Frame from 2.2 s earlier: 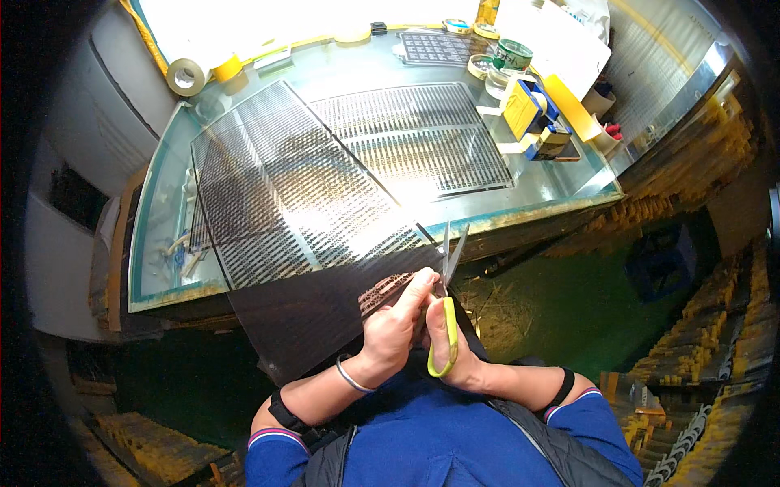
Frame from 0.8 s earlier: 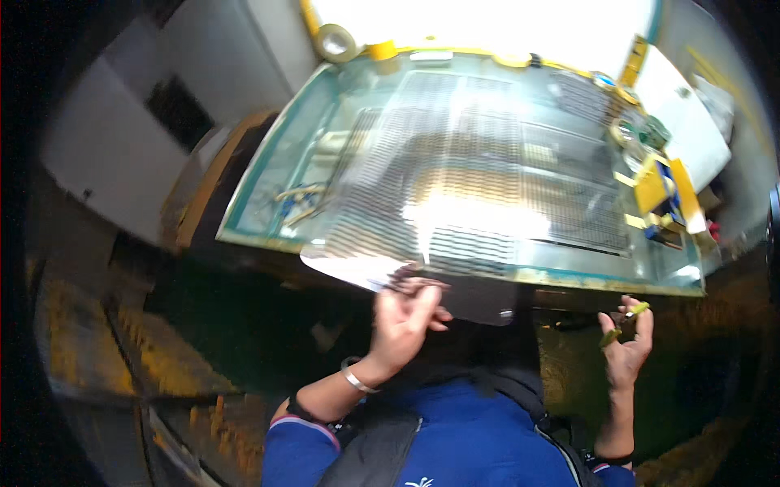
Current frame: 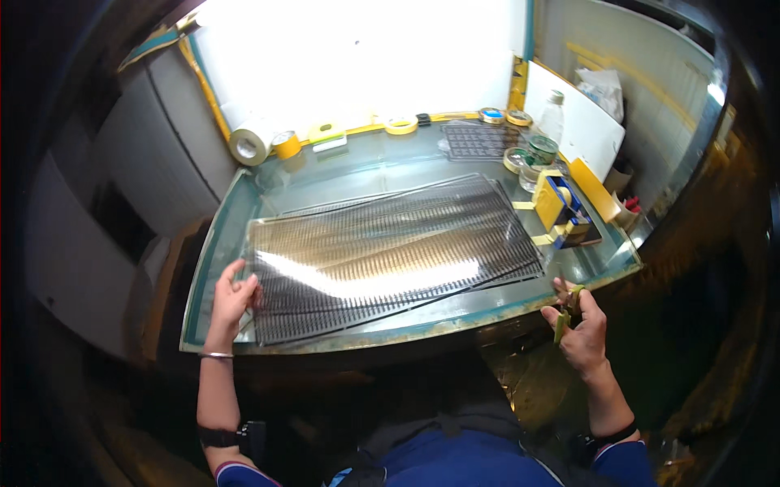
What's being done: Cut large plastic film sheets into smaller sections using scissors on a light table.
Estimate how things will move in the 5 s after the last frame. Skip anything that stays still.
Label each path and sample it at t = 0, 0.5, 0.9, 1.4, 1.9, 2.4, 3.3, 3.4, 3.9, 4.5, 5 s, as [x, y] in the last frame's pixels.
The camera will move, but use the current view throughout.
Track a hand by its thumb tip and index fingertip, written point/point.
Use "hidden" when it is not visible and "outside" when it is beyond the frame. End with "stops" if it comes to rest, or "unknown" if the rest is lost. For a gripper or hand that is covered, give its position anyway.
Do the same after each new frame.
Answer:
scissors with yellow-green handles: [568, 312] [525, 243] [585, 248] [567, 251] [554, 249] [559, 268] [519, 299] [521, 303] [502, 282] [525, 357] [488, 390]
plastic film sheet with striped pattern: [390, 253] [446, 232] stops
plastic film sheet with grid pattern: hidden hidden hidden hidden [177, 278] [220, 299] [325, 299] [323, 310] [314, 314] [346, 292] [355, 293]
left hand: [254, 277]/[248, 262] [284, 292]/[277, 267] [185, 370]/[168, 360] [212, 374]/[212, 373] [151, 306]/[152, 314] [311, 345]/[305, 339] [230, 367]/[250, 374] [246, 362]/[271, 375] [234, 377]/[248, 375] [370, 355]/[382, 356] [454, 343]/[465, 346]
right hand: [545, 312]/[565, 283] [524, 259]/[532, 238] [573, 241]/[562, 233] [552, 250]/[551, 252] [539, 249]/[540, 256] [534, 268]/[532, 274] [491, 317]/[497, 315] [497, 321]/[504, 319] [472, 320]/[485, 315] [514, 366]/[500, 375] [476, 399]/[473, 412]

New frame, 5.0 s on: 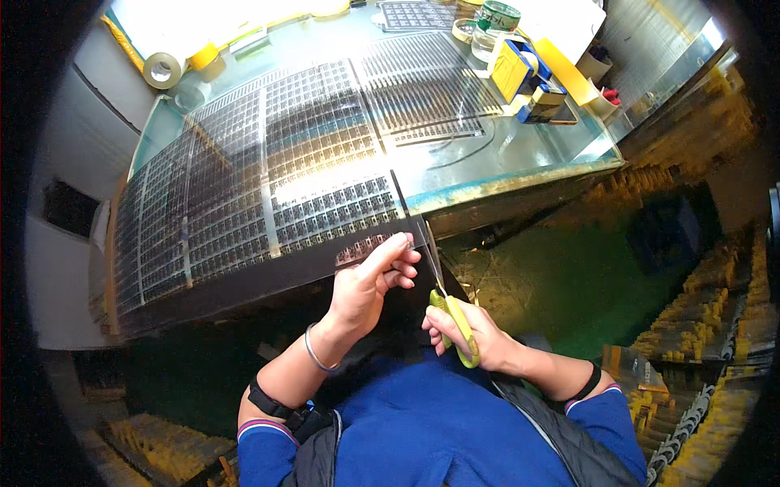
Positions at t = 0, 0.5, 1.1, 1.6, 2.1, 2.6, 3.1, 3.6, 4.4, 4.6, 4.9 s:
scissors with yellow-green handles: [445, 298] [446, 292] [446, 295] [443, 291] [445, 260] [443, 260] [443, 267] [444, 289] [439, 293] stops
plastic film sheet with grid pattern: [262, 189] [264, 188] [265, 187] [259, 198] [268, 202] [268, 201] [266, 203] [256, 197] [259, 205] stops
left hand: [395, 239]/[410, 242] [403, 240]/[416, 244] [408, 245]/[419, 248] [405, 246]/[417, 251] [425, 230]/[432, 235] [428, 235]/[438, 240] [421, 242]/[432, 252] [394, 262]/[403, 260] [406, 269]/[411, 277] [408, 276]/[416, 277] [410, 277]/[418, 287]
right hand: [430, 311]/[429, 327] [430, 304]/[433, 323] [429, 307]/[441, 328] [428, 307]/[444, 325] [433, 263]/[403, 274] [431, 261]/[403, 266] [427, 271]/[407, 286] [431, 300]/[434, 323] [424, 310]/[433, 325] [423, 311]/[440, 328] [423, 311]/[438, 329]

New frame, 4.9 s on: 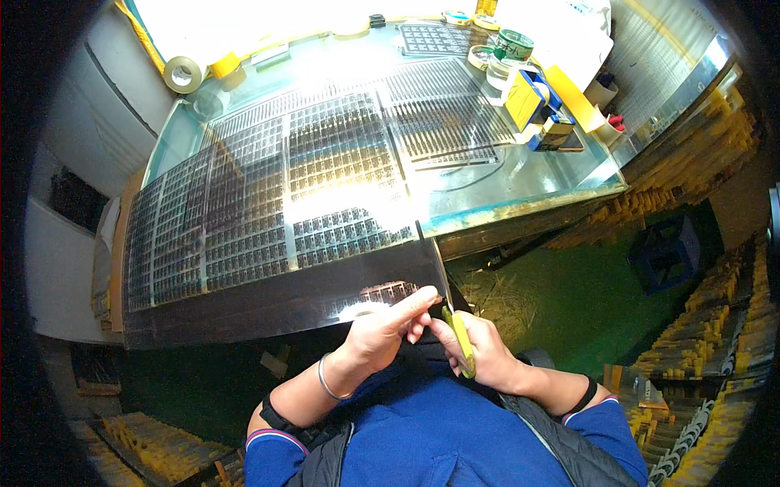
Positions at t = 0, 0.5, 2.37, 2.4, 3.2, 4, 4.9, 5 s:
scissors with yellow-green handles: [452, 310] [455, 305] [488, 263] [488, 263] [503, 237] [524, 205] [525, 185] [502, 219]
plastic film sheet with grid pattern: [286, 222] [288, 223] [310, 247] [310, 247] [319, 245] [331, 240] [331, 198] [308, 194]
left hand: [425, 294]/[432, 304] [435, 310]/[441, 322] [479, 374]/[462, 399] [479, 375]/[462, 399] [481, 380]/[480, 395] [483, 388]/[480, 411] [405, 374]/[395, 386] [314, 364]/[314, 376]
right hand: [436, 326]/[449, 343] [443, 324]/[453, 338] [472, 279]/[473, 287] [472, 279]/[473, 287] [485, 256]/[482, 259] [503, 225]/[502, 231] [511, 195]/[507, 217] [486, 232]/[488, 255]

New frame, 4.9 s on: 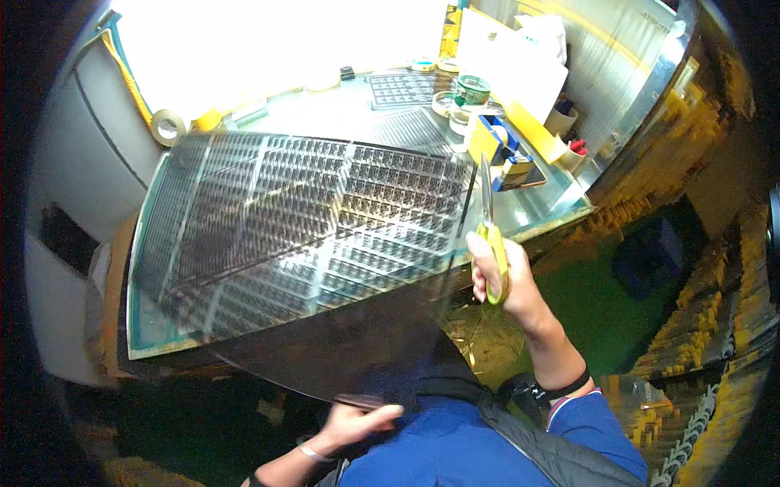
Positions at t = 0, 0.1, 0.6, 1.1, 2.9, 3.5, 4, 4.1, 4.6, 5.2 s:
scissors with yellow-green handles: [489, 229] [471, 262] [413, 351] [418, 334] [467, 282] [456, 280] [434, 330] [428, 330] [429, 326] [430, 335]
plastic film sheet with grid pattern: [317, 253] [296, 250] [257, 265] [270, 273] [219, 259] [273, 252] [277, 261] [277, 262] [285, 263] [282, 266]
left hand: [397, 408]/[390, 420] [312, 405]/[312, 416] [365, 302]/[380, 304] [393, 310]/[399, 333] [142, 370]/[136, 353] [332, 379]/[337, 372] [389, 293]/[402, 303] [396, 296]/[407, 310] [417, 297]/[419, 318] [408, 306]/[408, 327]
right hand: [476, 240]/[476, 260] [456, 275]/[461, 295] [398, 368]/[408, 381] [405, 340]/[385, 346] [445, 302]/[443, 307] [415, 310]/[428, 306] [424, 335]/[404, 345] [414, 336]/[397, 347] [418, 328]/[398, 341] [423, 342]/[410, 360]

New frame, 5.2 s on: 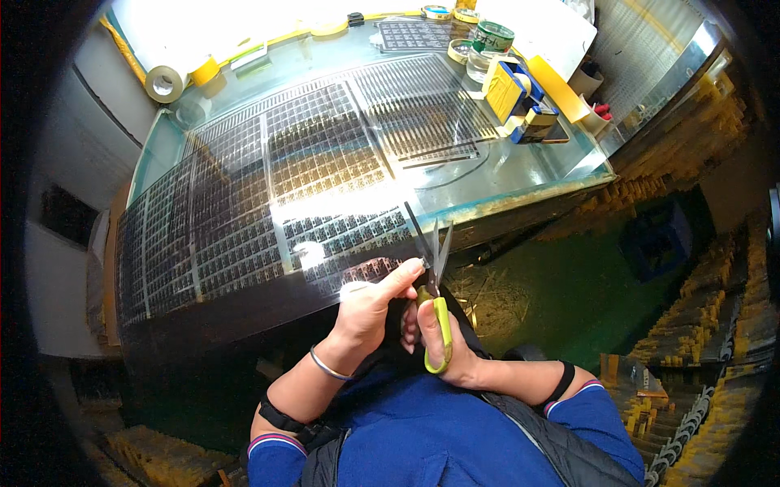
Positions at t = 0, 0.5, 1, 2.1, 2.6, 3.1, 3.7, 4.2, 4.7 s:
scissors with yellow-green handles: [435, 296] [447, 310] [442, 312] [449, 301] [456, 295] [467, 283] [475, 266] [481, 250] [491, 230]
plastic film sheet with grid pattern: [271, 217] [272, 215] [269, 218] [275, 231] [281, 234] [288, 243] [292, 245] [298, 245] [304, 244]
left hand: [411, 262]/[411, 287] [407, 282]/[412, 282] [401, 278]/[406, 281] [426, 311]/[425, 328] [440, 328]/[438, 346] [454, 351]/[452, 368] [461, 370]/[463, 390] [464, 379]/[464, 398] [456, 385]/[473, 401]
right hand: [426, 304]/[412, 324] [430, 326]/[441, 342] [425, 327]/[440, 346] [436, 318]/[439, 332] [444, 318]/[447, 325] [453, 297]/[447, 306] [461, 280]/[456, 290] [463, 264]/[459, 271] [471, 250]/[466, 249]

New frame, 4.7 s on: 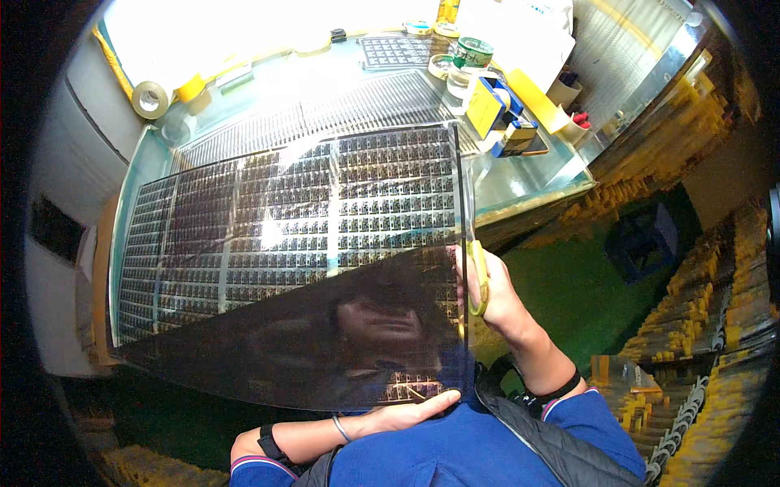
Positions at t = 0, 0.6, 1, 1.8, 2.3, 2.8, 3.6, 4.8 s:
scissors with yellow-green handles: [474, 243] [489, 221] [498, 199] [423, 311] [425, 301] [424, 322] [464, 263] [424, 178]
plastic film sheet with grid pattern: [292, 264] [305, 261] [309, 257] [241, 227] [266, 241] [268, 235] [188, 270] [212, 197]
left hand: [448, 396]/[466, 410] [439, 400]/[460, 413] [453, 401]/[466, 417] [311, 329]/[320, 316] [394, 283]/[407, 292] [376, 305]/[387, 304] [203, 377]/[187, 360] [216, 315]/[194, 281]
right hand: [455, 264]/[450, 263] [466, 252]/[463, 240] [478, 224]/[473, 214] [401, 324]/[414, 342] [414, 305]/[388, 318] [426, 332]/[412, 354] [457, 275]/[442, 281] [426, 199]/[429, 160]

